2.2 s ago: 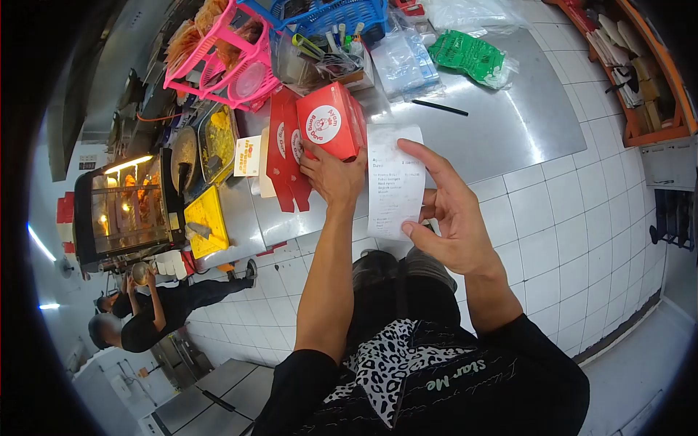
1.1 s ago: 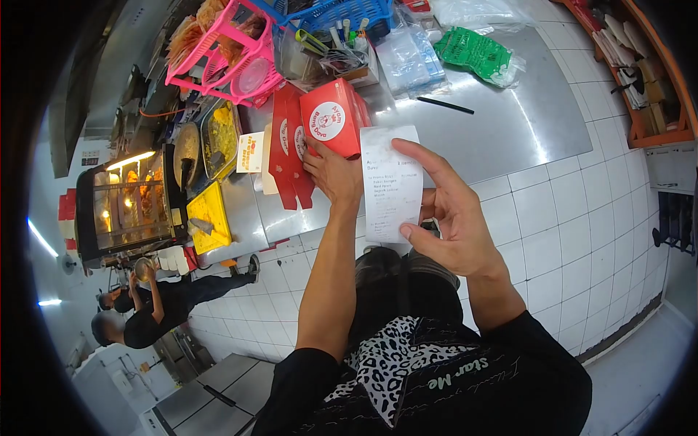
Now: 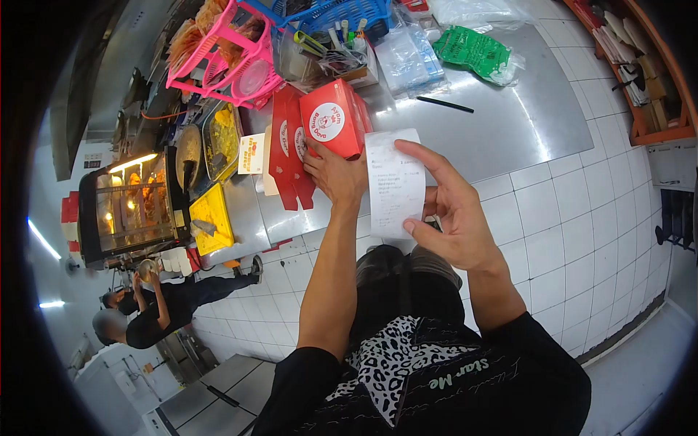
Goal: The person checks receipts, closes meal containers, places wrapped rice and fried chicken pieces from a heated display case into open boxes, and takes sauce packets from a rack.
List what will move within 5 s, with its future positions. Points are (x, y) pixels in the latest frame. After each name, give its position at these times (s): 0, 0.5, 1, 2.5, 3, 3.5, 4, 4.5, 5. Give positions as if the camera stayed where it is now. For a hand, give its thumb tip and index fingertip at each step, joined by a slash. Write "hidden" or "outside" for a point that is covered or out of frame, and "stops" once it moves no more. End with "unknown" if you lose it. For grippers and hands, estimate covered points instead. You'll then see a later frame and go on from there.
white paper receipt: (396, 184) (410, 172) (422, 169) (417, 109) stops
red meal box with chicken: (333, 118) (329, 121) (329, 121) (464, 162) (464, 134) (457, 132) (449, 135) stops
red meal box with chicken: hidden (354, 125) (354, 125) (354, 125) (354, 125) (332, 127) (338, 127) (337, 125) (341, 133)
small brown condiment packet: hidden hidden hidden hidden (485, 136) (479, 143) (474, 148) (503, 146) (500, 127)
left hand: (366, 148)/(304, 137) (365, 148)/(304, 141) (368, 149)/(309, 133) (465, 181)/(466, 132) (461, 115)/(457, 97) (350, 129)/(323, 115) (365, 137)/(312, 132) (342, 131)/(309, 121) (336, 131)/(317, 122)
right hand: (412, 221)/(403, 145) (410, 182)/(409, 140) (426, 174)/(424, 135) (484, 188)/(479, 136) (496, 151)/(486, 95) (462, 134)/(459, 122) (478, 138)/(477, 125) (498, 120)/(497, 116) (479, 110)/(476, 106)

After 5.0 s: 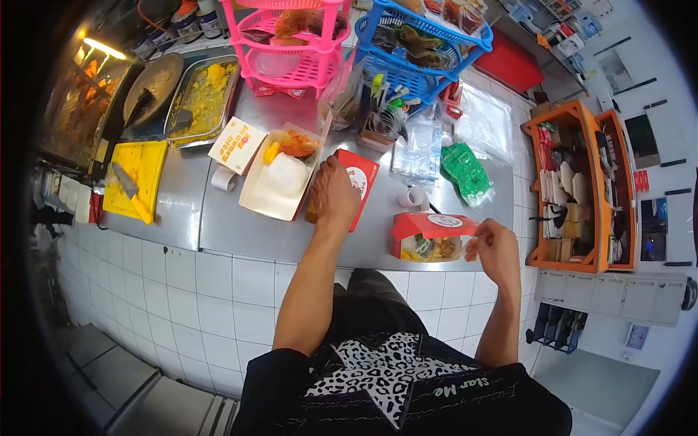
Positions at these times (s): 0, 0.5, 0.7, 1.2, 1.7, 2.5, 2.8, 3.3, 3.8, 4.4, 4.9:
red meal box with chicken: (350, 189) (319, 211) (319, 208) (345, 179) (348, 185) (348, 183) (321, 173) stops
red meal box with rice and greens: (281, 172) (281, 172) (281, 172) (281, 172) (281, 172) (281, 172) (281, 172) (280, 176) (284, 176) (279, 176) (172, 220)
small brown condiment packet: (472, 247) (322, 152) (267, 189) (267, 189) (267, 189) (267, 189) (267, 189) (267, 189) (267, 189) (267, 189) (171, 244)
orange sauce packet: (297, 144) (297, 144) (297, 144) (320, 97) (449, 250) hidden hidden hidden hidden (435, 245) (435, 245)
small red sambal packet: hidden hidden hidden (331, 173) hidden hidden (272, 203) (210, 225) (225, 213) (215, 215) (215, 215)
left hand: (349, 185)/(335, 165) (367, 191)/(357, 165) (371, 210)/(348, 164) (350, 199)/(360, 192) (337, 176)/(332, 164) (340, 179)/(336, 172) (244, 198)/(236, 189) (197, 220)/(196, 220) (218, 213)/(214, 202) (244, 188)/(242, 193) (154, 250)/(156, 250)
right hand: (481, 241)/(478, 237) (308, 132)/(305, 121) (276, 117)/(276, 103) (346, 118)/(353, 111) (467, 273)/(468, 260) (412, 265)/(412, 245) (379, 247)/(378, 227) (295, 183)/(318, 167) (316, 188)/(319, 184) (308, 187)/(312, 174) (178, 234)/(176, 218)

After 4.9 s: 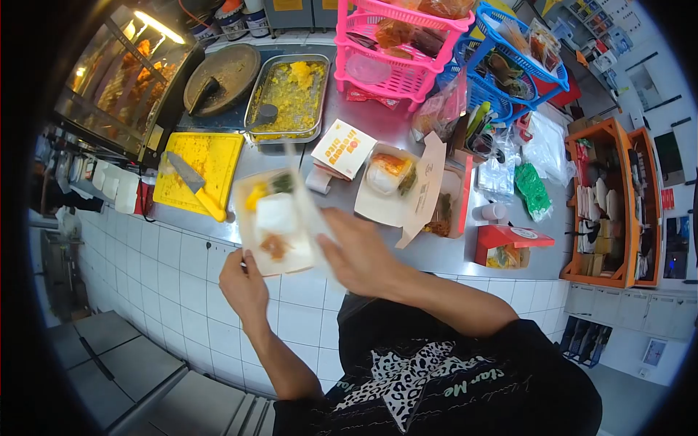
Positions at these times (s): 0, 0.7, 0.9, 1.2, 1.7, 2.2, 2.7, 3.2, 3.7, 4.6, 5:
red meal box with chicken: (450, 199) (450, 199) (450, 199) (450, 199) (450, 199) (450, 199) (466, 214) (448, 199) (461, 237) (460, 244) (439, 242)
red meal box with rice and greens: (274, 221) (259, 208) stops
small brown condiment packet: (274, 246) (257, 231) (257, 231) (257, 231) hidden hidden hidden hidden hidden hidden hidden
orange sauce packet: (389, 166) (383, 160) (401, 167) (435, 181) (517, 219) (505, 317) (470, 199) hidden hidden hidden hidden
left hand: (248, 253)/(249, 253) (335, 262)/(323, 250) (322, 221)/(305, 204) (323, 224)/(317, 219) (405, 175)/(391, 155) (448, 246)/(440, 229) (492, 260)/(489, 240) (428, 230)/(418, 217) (453, 225)/(451, 205) (452, 225)/(446, 201) (423, 242)/(407, 223)
right hand: (321, 240)/(317, 222) (397, 189)/(377, 183) (391, 177)/(370, 174) (386, 165)/(383, 163) (548, 218)/(552, 215) (513, 311)/(512, 309) (492, 196)/(492, 186) (460, 204)/(468, 188) (443, 274)/(457, 248) (445, 280)/(460, 251) (459, 250)/(471, 235)

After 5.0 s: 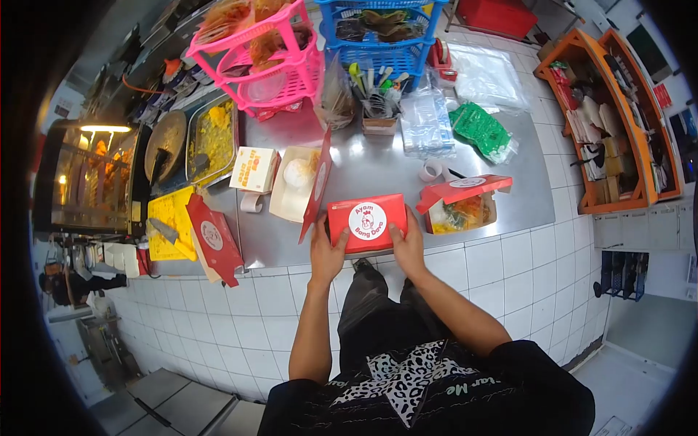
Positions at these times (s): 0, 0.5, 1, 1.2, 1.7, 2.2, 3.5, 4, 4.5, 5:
red meal box with chicken: (461, 204) (461, 204) (461, 204) (461, 204) (461, 204) (461, 204) (464, 213) (478, 216) (474, 216) (480, 214)
left hand: (345, 228)/(329, 214) (323, 227)/(327, 225) (357, 251)/(340, 223) (353, 257)/(354, 229) (352, 259)/(352, 227) (353, 253)/(349, 225) (430, 218)/(420, 212) (475, 237)/(466, 204) (457, 242)/(472, 211) (465, 247)/(478, 214)
right hand: (390, 226)/(406, 205) (388, 218)/(397, 211) (383, 239)/(382, 210) (390, 245)/(368, 230) (391, 244)/(372, 226) (390, 249)/(383, 226) (493, 204)/(486, 200) (495, 207)/(489, 205) (487, 240)/(480, 216) (489, 233)/(493, 207)

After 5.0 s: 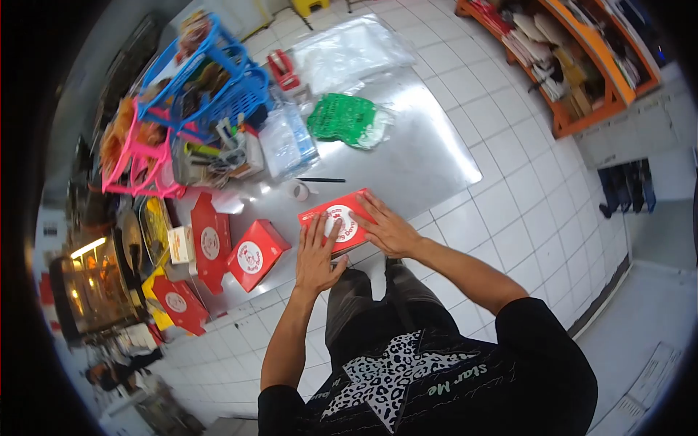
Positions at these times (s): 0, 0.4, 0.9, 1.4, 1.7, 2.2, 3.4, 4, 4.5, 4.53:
red meal box with chicken: (339, 222) (356, 217) (356, 215) (356, 219) (354, 223) (351, 222) (353, 212) (347, 219) (345, 230) (345, 230)
left hand: (344, 257)/(340, 221) (364, 245)/(350, 197) (361, 246)/(359, 196) (361, 253)/(358, 205) (358, 253)/(356, 204) (360, 253)/(353, 203) (365, 238)/(341, 193) (350, 226)/(334, 192) (353, 243)/(332, 202) (353, 243)/(332, 202)
right hand: (365, 235)/(354, 208) (393, 222)/(395, 206) (380, 214)/(383, 199) (367, 224)/(375, 203) (367, 213)/(373, 209) (371, 221)/(374, 209) (375, 221)/(371, 194) (365, 204)/(368, 195) (375, 203)/(371, 202) (378, 203)/(374, 201)

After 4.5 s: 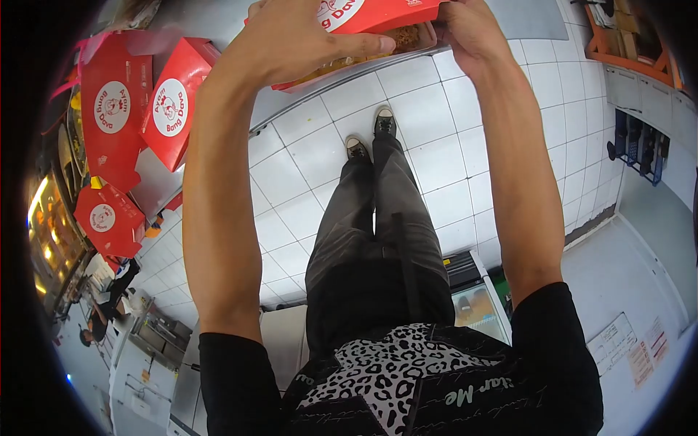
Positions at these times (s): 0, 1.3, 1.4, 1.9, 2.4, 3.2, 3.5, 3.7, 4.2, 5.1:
red meal box with chicken: (358, 29) (356, 24) (350, 26) (342, 39) (340, 43) (205, 93) (244, 21) (232, 8) (123, 69) (122, 63)
red meal box with chicken: (177, 104) (177, 104) (177, 104) (177, 104) (177, 104) (209, 133) (212, 70) (193, 45) (109, 133) hidden
red meal box with rice and greens: (108, 220) (108, 220) (108, 220) (108, 220) (108, 220) (108, 220) (108, 220) (108, 220) (108, 220) (125, 238)
small brown condiment packet: hidden hidden hidden hidden hidden hidden (126, 231) (126, 231) (126, 231) (144, 240)
left hand: (386, 40)/outside (386, 75)/outside (384, 68)/outside (347, 93)/(324, 8) (280, 79)/(244, 73) (147, 147)/(155, 140) (139, 59)/(155, 52) (147, 71)/(163, 53) (124, 260)/(128, 257) (138, 246)/(141, 238)
right hand: outside (397, 5)/(404, 7) (404, 11)/outside (398, 52)/outside (388, 2)/(379, 3) (187, 95)/(199, 27) (215, 85)/(247, 20) (184, 67)/(220, 33) (91, 181)/(77, 139) (102, 149)/(96, 104)

